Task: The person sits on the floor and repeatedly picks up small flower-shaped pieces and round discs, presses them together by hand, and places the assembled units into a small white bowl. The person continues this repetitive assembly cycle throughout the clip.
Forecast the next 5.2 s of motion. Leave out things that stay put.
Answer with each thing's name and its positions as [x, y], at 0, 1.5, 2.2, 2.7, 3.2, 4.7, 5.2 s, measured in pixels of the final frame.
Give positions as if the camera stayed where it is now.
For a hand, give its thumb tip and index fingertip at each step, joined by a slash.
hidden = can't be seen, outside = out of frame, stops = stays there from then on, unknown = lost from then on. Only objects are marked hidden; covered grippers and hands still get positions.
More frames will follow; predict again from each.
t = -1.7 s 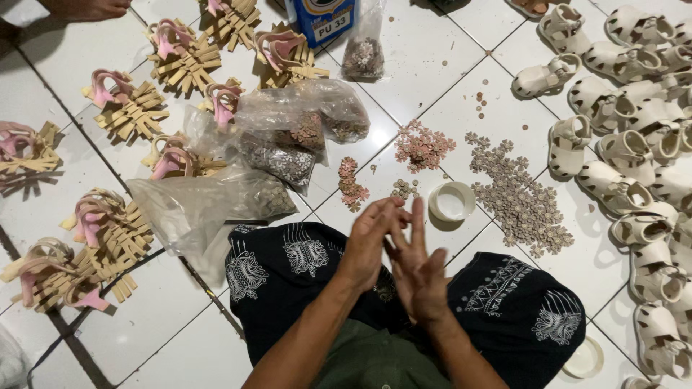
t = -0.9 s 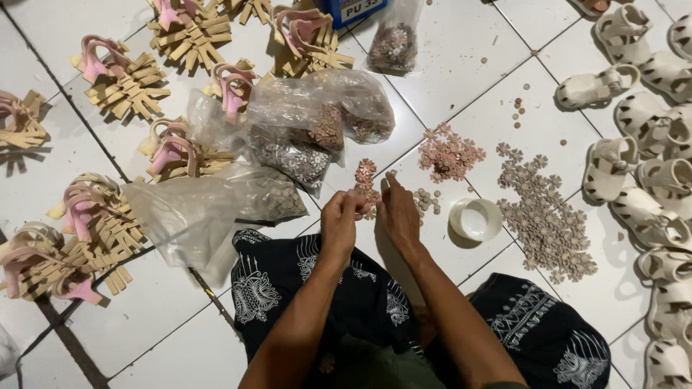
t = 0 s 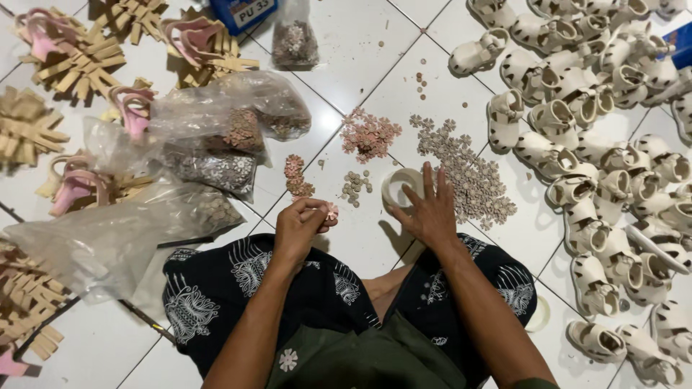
pink flower-shaped piece: [330, 215] [358, 213] [358, 215] [358, 214] [361, 216] [314, 208] [316, 207]
left hand: [326, 208]/[329, 207] [352, 218]/[358, 208] [350, 220]/[355, 212] [350, 216]/[356, 209] [355, 219]/[360, 211] [306, 212]/[311, 206] [309, 211]/[314, 205]
right hand: [385, 203]/[400, 182] [367, 234]/[358, 214] [370, 236]/[363, 219] [392, 239]/[392, 219] [381, 239]/[381, 210] [389, 203]/[400, 187] [367, 205]/[367, 180]

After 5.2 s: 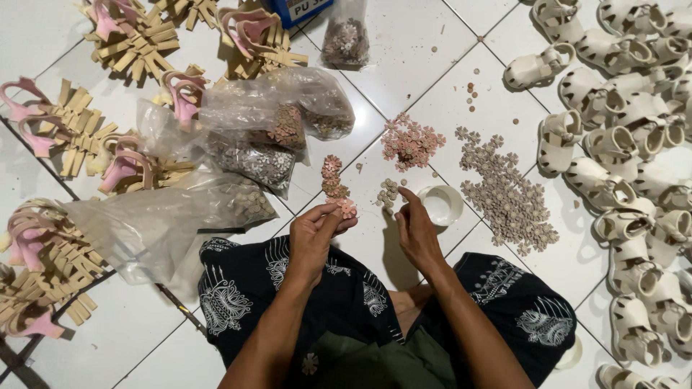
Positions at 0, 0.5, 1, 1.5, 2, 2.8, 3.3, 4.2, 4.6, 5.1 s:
pink flower-shaped piece: [346, 209] [349, 214] [348, 212] [350, 213] [367, 213] [377, 222] [383, 231] [390, 234] [383, 241] [387, 245]
small round beige disc: hidden hidden hidden hidden [385, 223] [378, 221] [384, 229] [390, 234] [389, 239] [387, 245]
left hand: [339, 213]/[343, 206] [342, 217]/[349, 212] [341, 215]/[346, 210] [343, 216]/[347, 211] [360, 218]/[366, 213] [369, 223]/[376, 218] [379, 237]/[382, 231] [380, 236]/[386, 236] [379, 239]/[384, 241] [378, 239]/[388, 249]
right hand: [397, 213]/[400, 187] [383, 203]/[368, 174] [374, 189]/[378, 171] [376, 197]/[383, 186] [392, 224]/[408, 210] [398, 215]/[412, 201] [394, 225]/[404, 201] [403, 231]/[409, 206] [392, 240]/[404, 209] [399, 240]/[409, 210]

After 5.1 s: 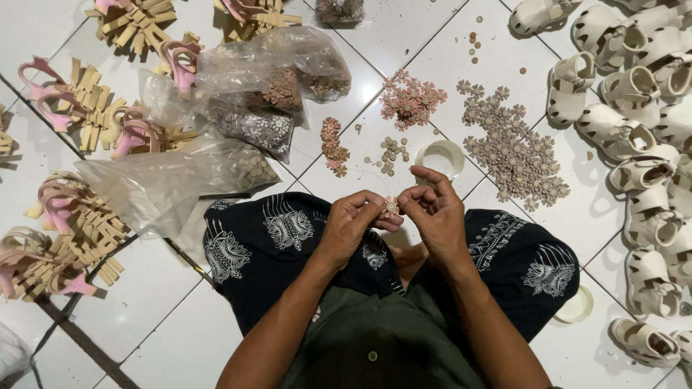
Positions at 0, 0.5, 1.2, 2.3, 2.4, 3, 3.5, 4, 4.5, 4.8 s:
pink flower-shaped piece: [390, 206] [396, 212] [427, 154] hidden hidden hidden hidden hidden hidden hidden
left hand: [380, 200]/[391, 210] [392, 208]/[396, 213] [384, 197]/[378, 184] [318, 161]/[325, 169] [329, 162]/[334, 168] [337, 165]/[339, 170] [360, 166]/[363, 169] [350, 165]/[355, 167] [360, 182]/[352, 179] [357, 182]/[358, 172]
right hand: [402, 200]/[413, 171] [402, 204]/[413, 175] [432, 149]/[446, 126] [396, 168]/[399, 149] [382, 170]/[388, 147] [352, 177]/[359, 148] [364, 185]/[365, 154] [375, 182]/[376, 158] [426, 187]/[445, 163] [416, 182]/[434, 165]

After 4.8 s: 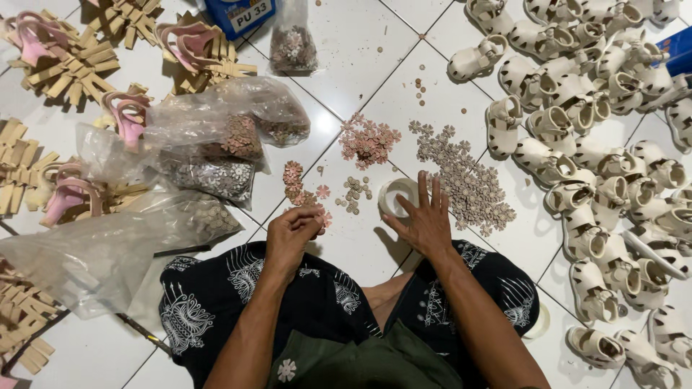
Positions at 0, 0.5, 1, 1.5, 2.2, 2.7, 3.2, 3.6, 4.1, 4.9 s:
pink flower-shaped piece: [323, 218] [324, 219] [253, 204] [300, 218] [347, 228] [349, 227] [349, 232] [344, 236] [322, 227] [337, 224]
left hand: [322, 220]/[322, 210] [319, 219]/[321, 211] [251, 199]/[250, 192] [290, 219]/[295, 210] [337, 227]/[346, 223] [342, 230]/[348, 226] [342, 233]/[348, 229] [333, 234]/[340, 236] [311, 227]/[317, 227] [325, 224]/[333, 223]
right hand: [379, 215]/[394, 195] [371, 222]/[383, 208] [368, 255]/[369, 213] [397, 245]/[399, 219] [364, 247]/[358, 230] [362, 251]/[350, 230] [363, 253]/[353, 234] [399, 246]/[408, 228] [342, 202]/[340, 181] [373, 220]/[379, 198]

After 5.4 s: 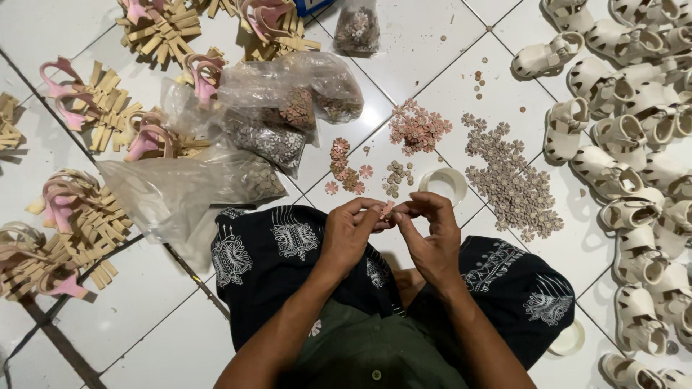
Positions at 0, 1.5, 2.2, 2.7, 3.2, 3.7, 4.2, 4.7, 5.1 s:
pink flower-shaped piece: [388, 210] [397, 232] [398, 234] [396, 233] [399, 229] [397, 234] [398, 232] hidden hidden
small round beige disc: [394, 212] hidden hidden [396, 233] [397, 233] [397, 234] hidden hidden hidden
left hand: [378, 207]/[388, 208] [394, 229]/[397, 230] [389, 228]/[395, 232] [388, 221]/[397, 231] [393, 229]/[399, 232] [389, 231]/[393, 236] [397, 233]/[398, 237] [384, 219]/[380, 211] [369, 220]/[371, 221]
right hand: [398, 216]/[413, 196] [405, 228]/[418, 203] [410, 231]/[419, 206] [410, 235]/[419, 209] [407, 234]/[417, 207] [411, 232]/[421, 206] [410, 233]/[424, 205] [437, 165]/[455, 141] [446, 141]/[461, 121]

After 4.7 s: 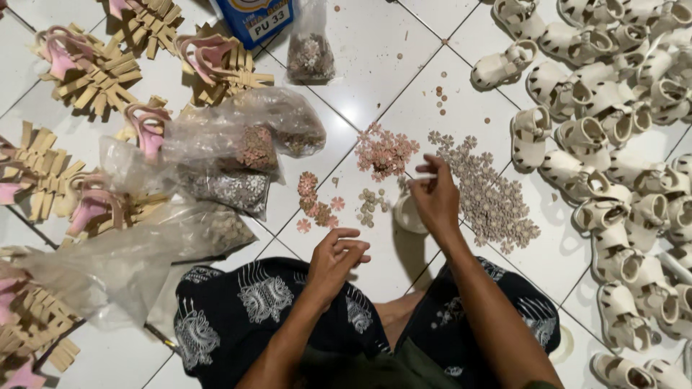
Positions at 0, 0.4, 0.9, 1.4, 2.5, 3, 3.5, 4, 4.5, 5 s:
pink flower-shaped piece: [337, 203] [337, 203] [337, 203] [337, 203] [338, 202] [345, 207] [370, 245] [365, 250] [371, 251] [370, 252]
left hand: [363, 245]/[359, 234] [349, 244]/[351, 244] [311, 221]/[312, 228] [326, 226]/[325, 221] [334, 200]/[327, 201] [340, 209]/[341, 203] [361, 236]/[367, 232] [356, 231]/[362, 230] [360, 236]/[368, 234] [362, 239]/[368, 237]
right hand: [410, 180]/[425, 153] [417, 153]/[429, 131] [376, 198]/[375, 178] [345, 201]/[346, 165] [387, 226]/[404, 206] [402, 231]/[413, 225] [375, 237]/[381, 210] [379, 256]/[372, 237] [377, 263]/[370, 243] [376, 265]/[369, 243]

